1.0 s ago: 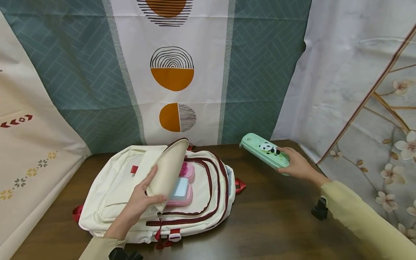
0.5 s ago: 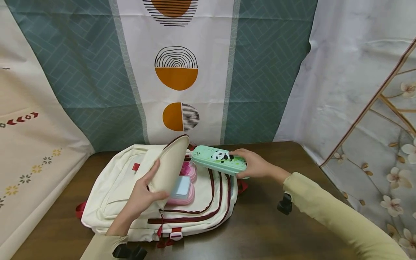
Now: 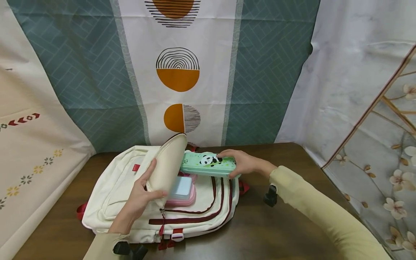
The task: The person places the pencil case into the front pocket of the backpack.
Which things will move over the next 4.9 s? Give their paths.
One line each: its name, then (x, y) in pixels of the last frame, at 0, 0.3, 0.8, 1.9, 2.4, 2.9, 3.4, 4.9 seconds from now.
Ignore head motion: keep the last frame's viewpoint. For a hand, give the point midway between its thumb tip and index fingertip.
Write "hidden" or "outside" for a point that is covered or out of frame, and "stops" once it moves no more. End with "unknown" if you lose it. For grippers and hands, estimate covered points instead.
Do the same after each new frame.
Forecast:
green panda pencil case: (207, 163) (201, 161) (193, 163) (198, 175) (196, 170) (193, 168) (191, 166) (196, 166)
left hand: (159, 175) (159, 173) (161, 177) (157, 185) (160, 183) (161, 183) (164, 183) (160, 179)
right hand: (221, 167) (215, 164) (201, 166) (213, 175) (209, 170) (199, 167) (193, 166) (201, 168)

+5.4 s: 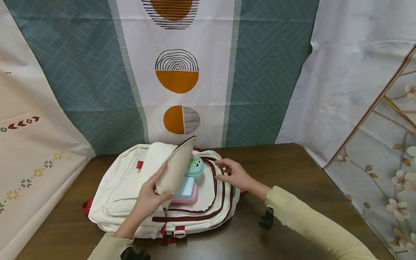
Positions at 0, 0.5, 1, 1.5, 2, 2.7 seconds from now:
left hand: (168, 179) (178, 178) (198, 196) (206, 201) (204, 187) (207, 191)
right hand: (213, 171) (224, 169) (227, 172) (226, 174) stops

